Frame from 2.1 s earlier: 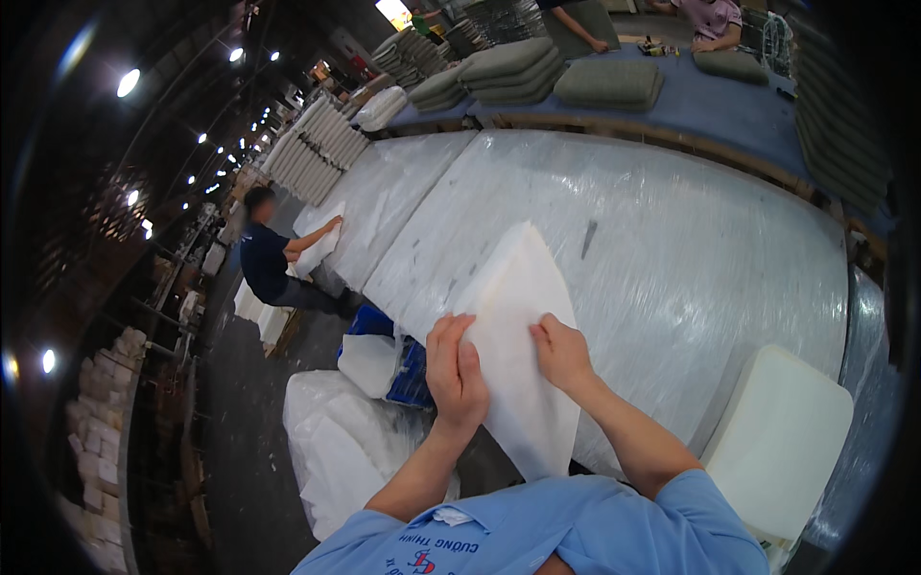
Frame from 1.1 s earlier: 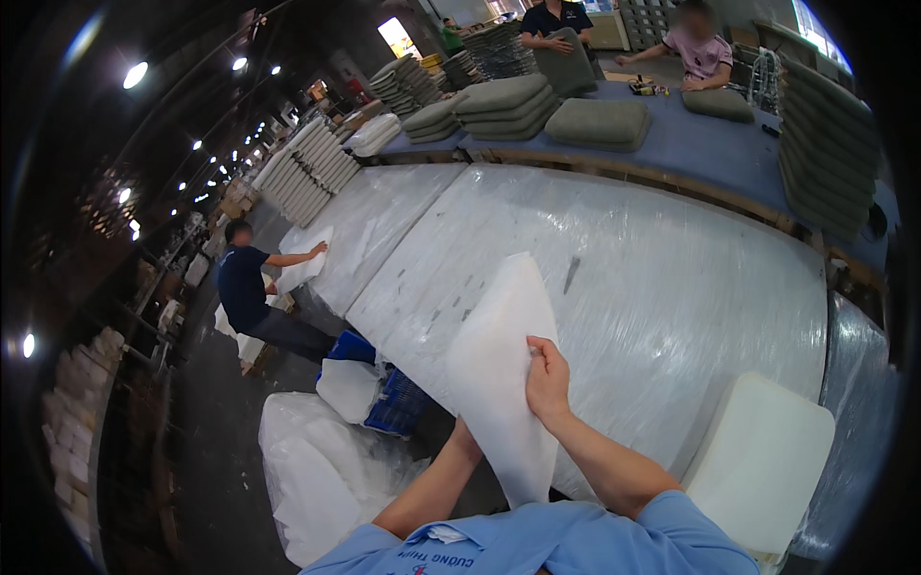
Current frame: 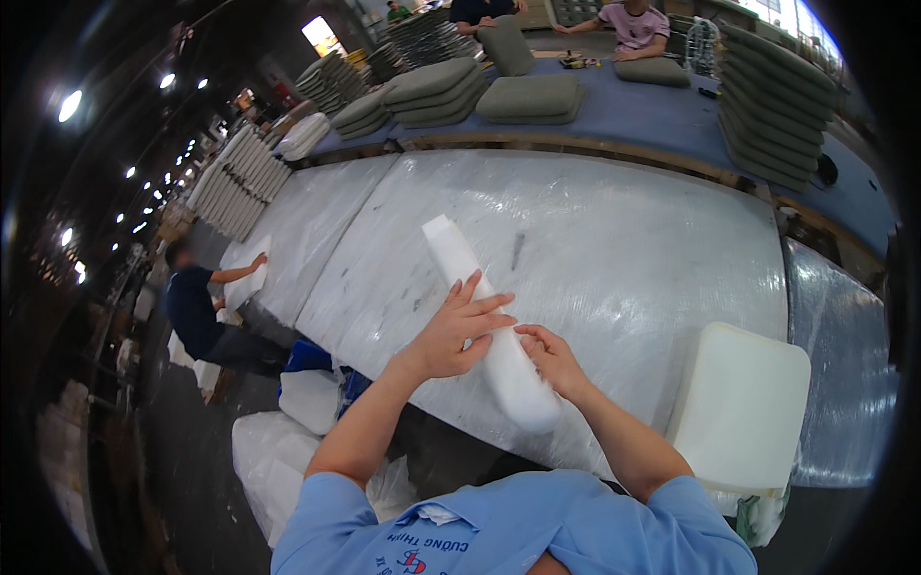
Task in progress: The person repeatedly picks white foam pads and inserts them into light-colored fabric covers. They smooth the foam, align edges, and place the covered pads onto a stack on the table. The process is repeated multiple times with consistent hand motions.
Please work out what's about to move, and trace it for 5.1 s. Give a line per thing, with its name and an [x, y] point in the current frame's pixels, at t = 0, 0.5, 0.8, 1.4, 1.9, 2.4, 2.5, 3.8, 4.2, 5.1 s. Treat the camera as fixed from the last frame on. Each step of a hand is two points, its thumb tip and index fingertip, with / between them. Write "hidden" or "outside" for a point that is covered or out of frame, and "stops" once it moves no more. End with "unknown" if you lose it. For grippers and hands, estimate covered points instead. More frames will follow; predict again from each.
white foam pad wrapped in batting: [489, 328] [490, 320] [491, 316] [497, 316] [497, 316] [495, 329] [493, 329] [473, 322] [479, 323] [454, 338]
left hand: [485, 338]/[510, 325] [512, 340]/[517, 338] [527, 337]/[529, 335] [521, 341]/[539, 313] [519, 366]/[536, 303] [532, 358]/[550, 315] [531, 354]/[547, 326] [524, 395]/[551, 320] [536, 394]/[559, 323] [507, 387]/[536, 338]
right hand: [525, 339]/[514, 338] [546, 347]/[557, 346] [534, 358]/[549, 370] [542, 345]/[554, 360] [533, 338]/[539, 356] [538, 350]/[530, 365] [547, 358]/[544, 375] [541, 363]/[542, 376] [547, 371]/[543, 374] [557, 403]/[556, 413]

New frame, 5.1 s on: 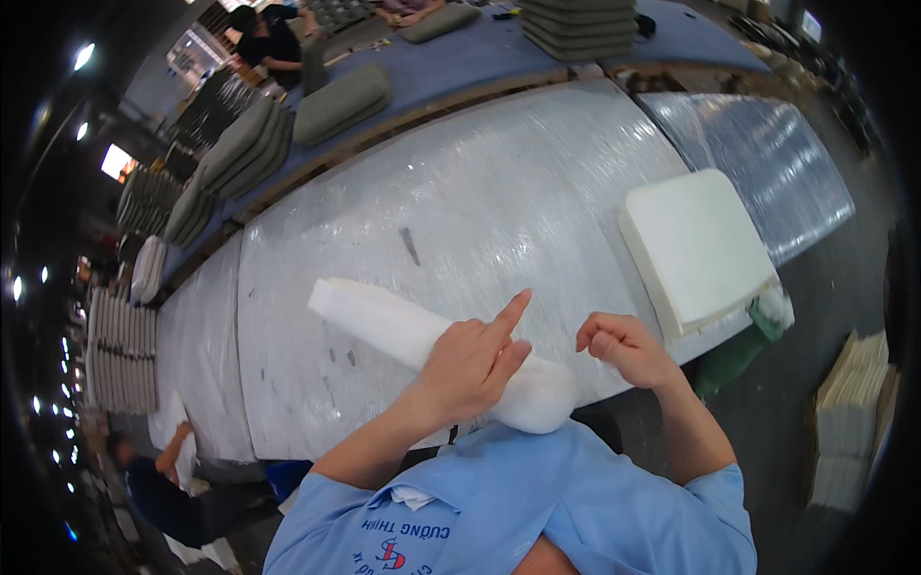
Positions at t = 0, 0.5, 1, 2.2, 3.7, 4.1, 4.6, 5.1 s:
white foam pad wrapped in batting: [443, 354] [449, 351] [473, 355] [482, 342] [440, 355] [445, 359] stops
left hand: [534, 360]/[522, 297] [542, 428]/[522, 319] [511, 455]/[524, 339] [398, 321]/[419, 296] [371, 330]/[365, 326] [361, 339]/[374, 333] [327, 367]/[351, 318] [363, 354]/[336, 305]
right hand: [588, 340]/[586, 350] [529, 365]/[543, 375] [553, 338]/[558, 343] [488, 298]/[468, 294] [422, 307]/[428, 312] [398, 338]/[411, 344] [401, 327]/[409, 332] [409, 329]/[422, 328]

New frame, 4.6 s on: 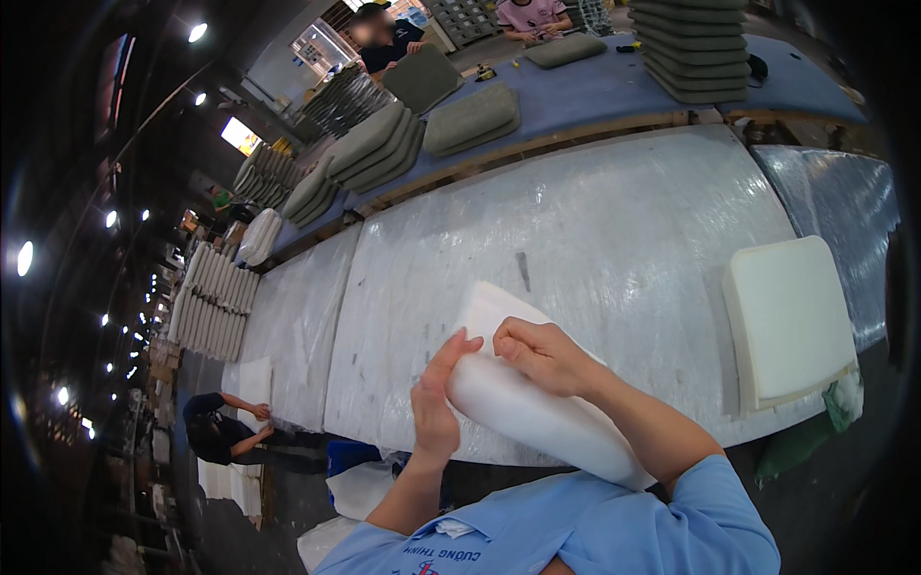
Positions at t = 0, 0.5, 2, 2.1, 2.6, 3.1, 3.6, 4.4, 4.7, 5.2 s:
white foam pad wrapped in batting: [535, 388] [531, 389] [519, 434] [507, 448] [482, 453] [483, 437] [506, 441] [538, 442] [542, 434] [531, 433]
left hand: [424, 372]/[455, 333] [458, 367]/[443, 319] [405, 453]/[427, 430] [409, 478]/[432, 457] [450, 491]/[430, 470] [443, 476]/[436, 459] [450, 480]/[446, 468] [499, 455]/[502, 437] [569, 444]/[584, 424] [452, 463]/[451, 442]
right hand: [498, 351]/[504, 356] [505, 353]/[516, 354] [537, 413]/[537, 416] [529, 432]/[532, 433] [463, 476]/[476, 468] [456, 475]/[469, 471] [457, 476]/[465, 474] [610, 318]/[606, 323] [673, 365]/[670, 369] [623, 411]/[622, 371]

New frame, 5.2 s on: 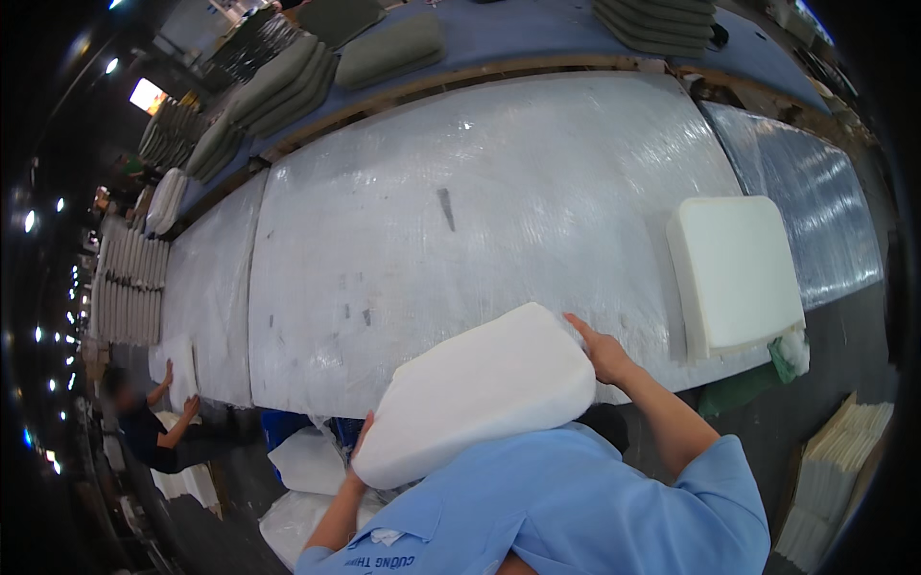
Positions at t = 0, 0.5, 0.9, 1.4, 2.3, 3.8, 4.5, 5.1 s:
white foam pad wrapped in batting: [475, 391] [481, 330] [528, 337] [527, 328] stops
left hand: [393, 429]/[387, 404] [397, 344]/[401, 338] [452, 342]/[427, 335] [518, 375]/[516, 368] [759, 338]/[753, 326] [679, 391]/[660, 392] [585, 511]/[579, 509] outside/[554, 570]
right hand: [571, 360]/[568, 317] [571, 311]/[584, 321] [609, 321]/[617, 325] [628, 362]/[623, 354] [797, 379]/[801, 378] [768, 300]/[767, 296] [746, 253]/[739, 246] [447, 476]/[446, 473]

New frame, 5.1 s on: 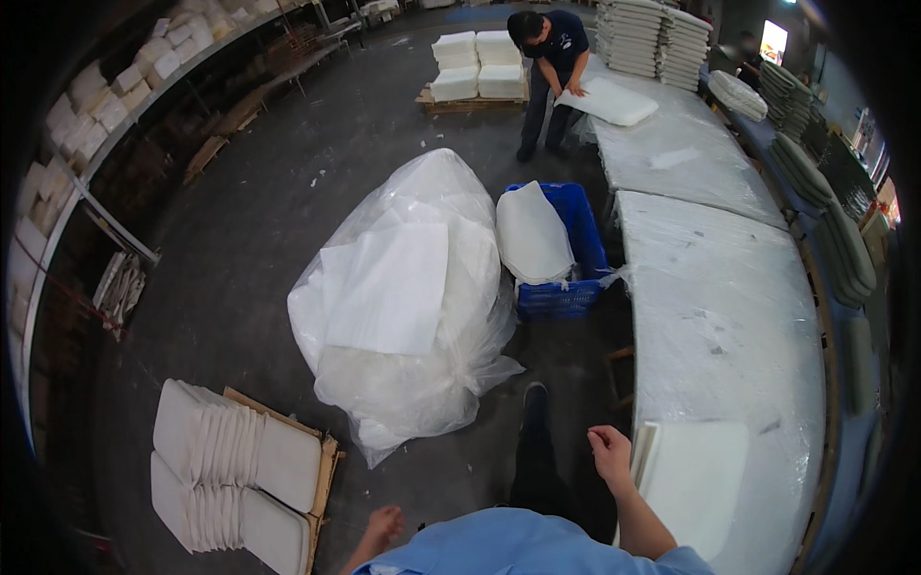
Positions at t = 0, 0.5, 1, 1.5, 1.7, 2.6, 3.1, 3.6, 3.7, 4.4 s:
light gray fabric cover: [532, 234] [532, 234] [528, 234] [525, 218] [521, 220] [565, 453] [583, 482] [625, 475] [634, 478] outside
left hand: [404, 503]/[405, 504] [429, 435]/[425, 436] [445, 441]/[443, 456] [419, 422]/[417, 430] [409, 393]/[407, 390] [462, 375]/[469, 367] [631, 479]/[639, 466] [588, 443]/[588, 441] [594, 444]/[598, 440] [640, 501]/[649, 502]
right hand: [592, 432]/[593, 429] [545, 295]/[549, 293] [540, 287]/[541, 286] [551, 209]/[550, 215] [532, 215]/[532, 221] [671, 476]/[666, 477] [651, 478]/[655, 460] [711, 455]/[697, 456] [715, 464]/[701, 463] outside

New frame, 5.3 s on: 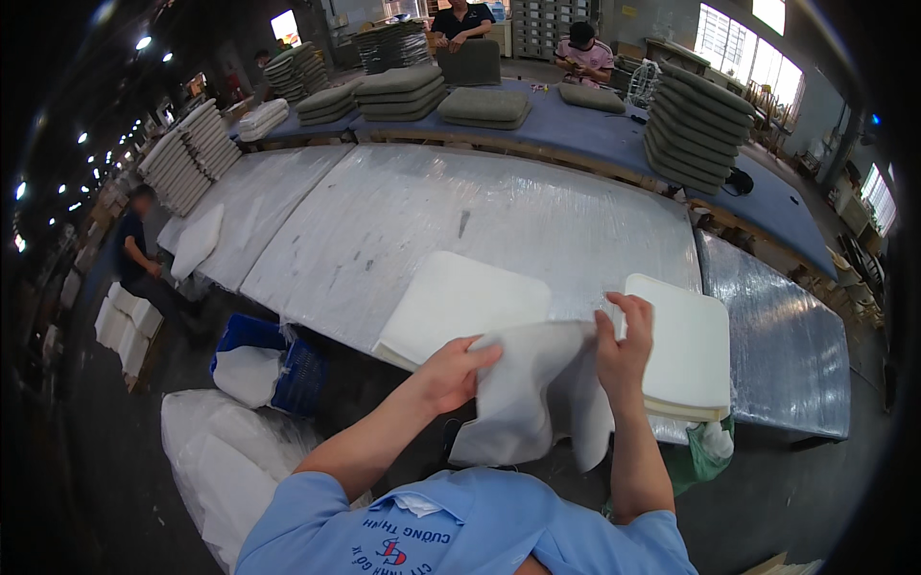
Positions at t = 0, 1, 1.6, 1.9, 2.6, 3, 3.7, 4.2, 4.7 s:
light gray fabric cover: [535, 391] [555, 385] [588, 418] [583, 430] [641, 392] [650, 405] [633, 440] [629, 458] [653, 380]
left hand: [491, 350]/[506, 342] [554, 363]/[571, 356] [565, 379]/[581, 378] [639, 405]/[641, 401] [655, 449]/[658, 445] [657, 532]/[663, 532] [615, 343]/[625, 331] [600, 414]/[629, 386] [586, 409]/[613, 387]
right hand: [597, 317]/[601, 312] [563, 380]/[574, 381] [653, 398]/[651, 400] [621, 425]/[618, 415] [665, 418]/[655, 409] [636, 410]/[625, 404] [621, 361]/[609, 362] [645, 349]/[630, 352] [649, 350]/[630, 356]

